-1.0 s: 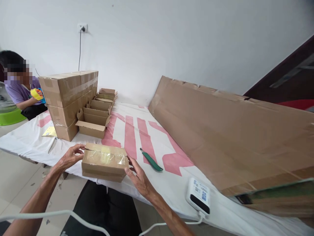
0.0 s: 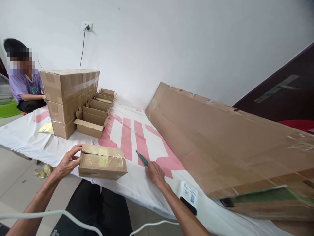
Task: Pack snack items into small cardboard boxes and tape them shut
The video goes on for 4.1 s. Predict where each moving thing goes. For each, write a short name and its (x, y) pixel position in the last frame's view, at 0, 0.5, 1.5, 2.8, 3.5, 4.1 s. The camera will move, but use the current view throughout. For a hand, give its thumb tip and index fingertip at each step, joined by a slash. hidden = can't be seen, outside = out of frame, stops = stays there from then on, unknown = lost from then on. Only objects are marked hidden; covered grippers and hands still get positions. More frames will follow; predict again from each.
green utility knife: (144, 160) (115, 153) (108, 151) (140, 164) (143, 166) (143, 166)
left hand: (85, 157)/(88, 151) (85, 159)/(88, 151) (84, 161)/(88, 152) (87, 164)/(88, 137) (86, 164)/(90, 138) (92, 155)/(91, 143)
right hand: (148, 167)/(145, 165) (118, 154)/(119, 159) (110, 152)/(115, 156) (142, 169)/(141, 164) (111, 170)/(110, 142) (111, 158)/(110, 143)

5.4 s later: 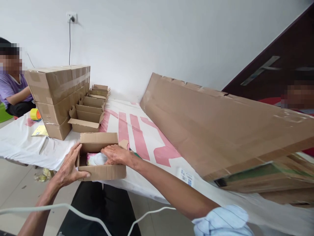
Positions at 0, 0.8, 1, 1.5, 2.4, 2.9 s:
small brown cardboard box: (102, 159) (103, 161) (104, 159) (107, 164) (104, 158) (104, 158)
pink and teal soft packet: hidden (97, 161) (98, 159) (108, 149) (101, 121) (98, 121)
left hand: (90, 174)/(82, 143) (91, 175)/(83, 143) (90, 173)/(82, 141) (91, 169)/(86, 140) (96, 125)/(91, 116) (95, 127)/(92, 118)

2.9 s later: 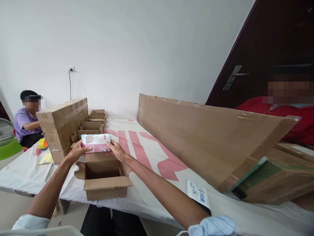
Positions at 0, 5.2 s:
small brown cardboard box: (104, 177) (122, 145)
pink and teal soft packet: (97, 143) (91, 151)
left hand: (94, 149)/(93, 141) (91, 155)/(92, 146)
right hand: (104, 141)/(102, 140) (128, 157)/(133, 150)

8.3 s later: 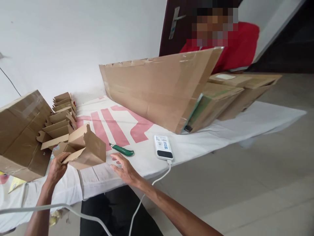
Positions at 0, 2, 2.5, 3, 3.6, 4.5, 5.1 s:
small brown cardboard box: (84, 148) (106, 163) (105, 166) (97, 171) (98, 170) (98, 173) (97, 173)
small blue and white sticker: hidden (59, 204) (59, 204) (59, 204) (63, 198) (59, 201) (44, 204)
left hand: (67, 161)/(74, 156) (87, 169)/(87, 165) (76, 172)/(78, 167) (82, 194)/(77, 187) (81, 190)/(81, 187) (73, 191)/(76, 192) (60, 194)/(64, 194)

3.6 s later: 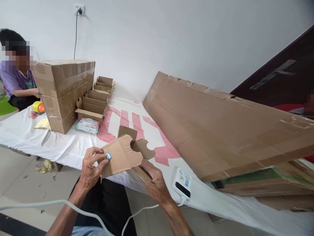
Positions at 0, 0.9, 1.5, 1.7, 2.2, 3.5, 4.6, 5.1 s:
small blue and white sticker: (108, 156) (108, 156) (94, 150) (89, 151) (89, 152) (93, 160) (81, 161) (83, 158)
left hand: (107, 159)/(109, 157) (105, 156)/(103, 158) (93, 151)/(92, 153) (89, 150)/(88, 153) (90, 154)/(89, 156) (96, 160)/(99, 163) unknown
right hand: (134, 168)/(131, 168) (136, 170)/(131, 168) (135, 169)/(131, 167) (135, 168)/(129, 165) (121, 161)/(114, 156) (99, 159)/(100, 167) (94, 161)/(95, 169) (94, 160)/(96, 168)

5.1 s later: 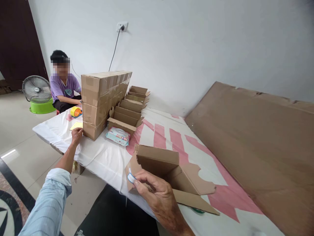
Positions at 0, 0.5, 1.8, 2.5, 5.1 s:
small blue and white sticker: (132, 178) (131, 175) (131, 169) (124, 171) hidden
right hand: (134, 179)/(135, 189) (134, 177)/(134, 186) (135, 171)/(133, 168) (132, 175)/(132, 181) (161, 195)/(147, 181)

